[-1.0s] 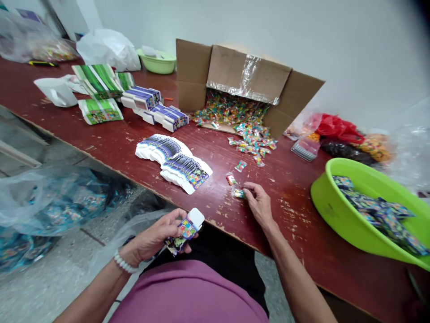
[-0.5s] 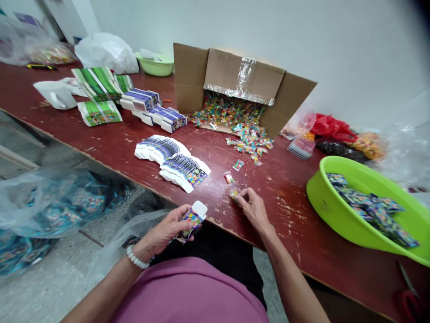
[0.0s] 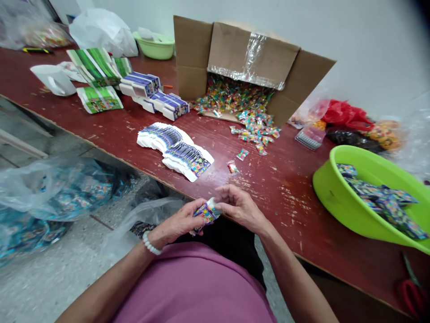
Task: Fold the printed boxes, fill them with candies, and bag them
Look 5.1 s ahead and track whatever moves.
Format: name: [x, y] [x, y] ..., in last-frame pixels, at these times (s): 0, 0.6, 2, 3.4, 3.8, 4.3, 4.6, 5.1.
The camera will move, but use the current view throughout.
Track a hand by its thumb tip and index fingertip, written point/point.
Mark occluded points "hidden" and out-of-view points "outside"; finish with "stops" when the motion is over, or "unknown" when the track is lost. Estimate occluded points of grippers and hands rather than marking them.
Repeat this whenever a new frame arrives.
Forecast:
purple printed candy box: [205, 215] [202, 218] [194, 218] hidden hidden hidden hidden hidden
purple printed candy box: [200, 165] [200, 165] [200, 165] [195, 193] [194, 209] [199, 202] [198, 203] [194, 218]
left hand: [212, 221]/[214, 214] [206, 198]/[216, 210] [200, 193]/[210, 197] [177, 188]/[187, 187] [202, 213]/[208, 215] [203, 201]/[200, 193] [200, 203]/[193, 185] [199, 202]/[193, 190]
right hand: [218, 204]/[217, 193] [213, 202]/[209, 197] [200, 206]/[201, 209] [209, 173]/[211, 174] [205, 187]/[203, 180] [203, 191]/[203, 188] [205, 192]/[205, 188] [202, 199]/[202, 199]

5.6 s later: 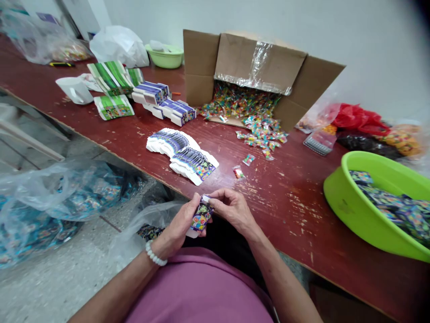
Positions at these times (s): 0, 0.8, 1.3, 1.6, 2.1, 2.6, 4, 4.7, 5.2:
purple printed candy box: [201, 217] [206, 216] [181, 237] [194, 223] [195, 219] [198, 224] [195, 223] hidden hidden
purple printed candy box: [205, 169] [205, 169] [205, 169] [205, 169] [205, 169] [205, 169] [205, 169] [205, 170] [197, 188]
small wrapped candy: [239, 172] [238, 172] [225, 187] [206, 214] [204, 207] hidden hidden hidden hidden
left hand: [202, 193]/[212, 209] [211, 215]/[213, 210] [181, 242]/[184, 235] [201, 228]/[204, 218] [196, 200]/[207, 205] [204, 208]/[210, 202] [204, 200]/[212, 198] [170, 207]/[171, 203] [176, 189]/[182, 186]
right hand: [208, 200]/[208, 201] [236, 172]/[238, 172] [228, 186]/[228, 184] [214, 209]/[210, 200] [217, 200]/[217, 194] [208, 210]/[207, 203] [202, 217]/[199, 213] [204, 170]/[217, 165] [209, 172]/[213, 172]

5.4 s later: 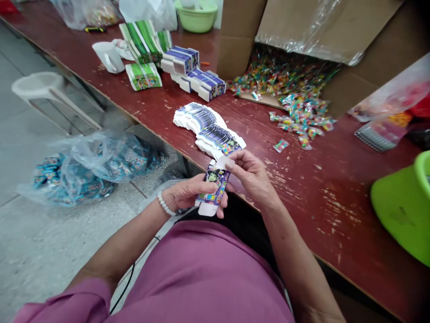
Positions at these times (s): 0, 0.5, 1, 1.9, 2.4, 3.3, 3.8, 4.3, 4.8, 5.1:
purple printed candy box: [214, 187] [221, 184] [229, 183] [223, 192] [227, 192] [200, 204] [220, 181] [230, 197] [229, 200] [227, 201]
small wrapped candy: [281, 145] [281, 145] [281, 145] [281, 145] [281, 145] [275, 146] [247, 174] [234, 186] hidden hidden
left hand: [220, 185]/[229, 189] [235, 192]/[230, 194] [231, 183]/[219, 160] [221, 168]/[232, 191] [227, 172]/[236, 189] [196, 211]/[203, 203] [224, 185]/[215, 177] [239, 201]/[239, 192] [236, 185]/[239, 189] [230, 176]/[238, 190]
right hand: [227, 161]/[230, 162] [222, 175]/[218, 173] [233, 175]/[240, 160] [233, 176]/[230, 179] [235, 177]/[230, 178] [276, 142]/[281, 144] [256, 169]/[256, 173] [241, 182]/[237, 194] [237, 189]/[235, 183] [234, 184]/[230, 185]

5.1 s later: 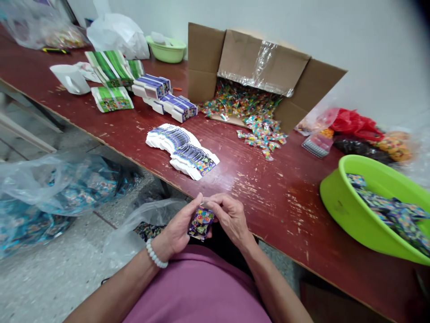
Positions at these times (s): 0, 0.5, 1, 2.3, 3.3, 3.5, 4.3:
purple printed candy box: [206, 165] [206, 165] [206, 165] [205, 166] [204, 204] [211, 198] [208, 217]
left hand: [204, 195]/[213, 208] [199, 192]/[213, 197] [201, 195]/[210, 205] [161, 206]/[158, 202] [221, 208]/[216, 210] [215, 202]/[207, 190] [210, 202]/[207, 197]
right hand: [208, 203]/[205, 205] [203, 202]/[203, 204] [200, 203]/[201, 207] [213, 160]/[219, 159] [213, 194]/[210, 199] [217, 189]/[214, 193] [215, 196]/[214, 189]

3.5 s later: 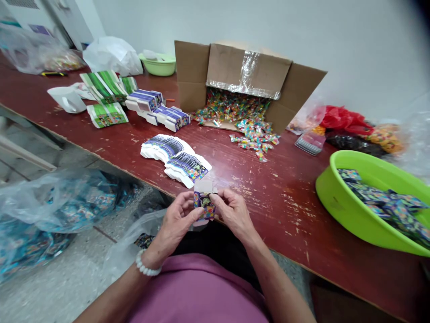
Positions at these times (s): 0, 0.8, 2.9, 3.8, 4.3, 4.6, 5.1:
purple printed candy box: [204, 205] [201, 224] [174, 225] [198, 222] [198, 221] [194, 226] [195, 224]
small wrapped candy: [261, 157] [261, 157] [239, 169] [202, 203] [202, 209] [201, 214] hidden
left hand: [207, 209]/[201, 197] [202, 209]/[200, 204] [178, 232]/[183, 225] [205, 227]/[207, 211] [206, 226]/[208, 209] [196, 206]/[207, 210] [200, 203]/[208, 204]
right hand: [209, 196]/[207, 200] [207, 202]/[207, 196] [243, 172]/[242, 172] [210, 197]/[212, 200] [215, 206]/[212, 213] [217, 213]/[208, 216] [210, 208]/[212, 199]

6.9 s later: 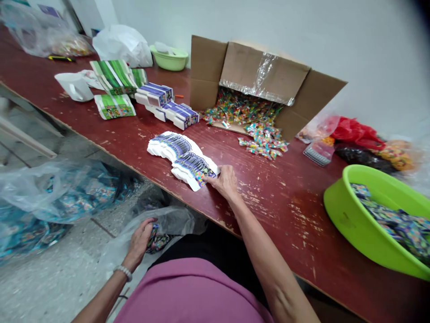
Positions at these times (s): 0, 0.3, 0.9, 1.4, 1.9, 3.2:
purple printed candy box: [204, 176] [203, 178] [204, 231] [201, 216] [207, 215] [201, 233]
right hand: [205, 176]/[216, 170] [209, 172]/[218, 169] [214, 201]/[213, 201] [211, 209]/[207, 212] [213, 205]/[213, 196] [206, 212]/[207, 214]

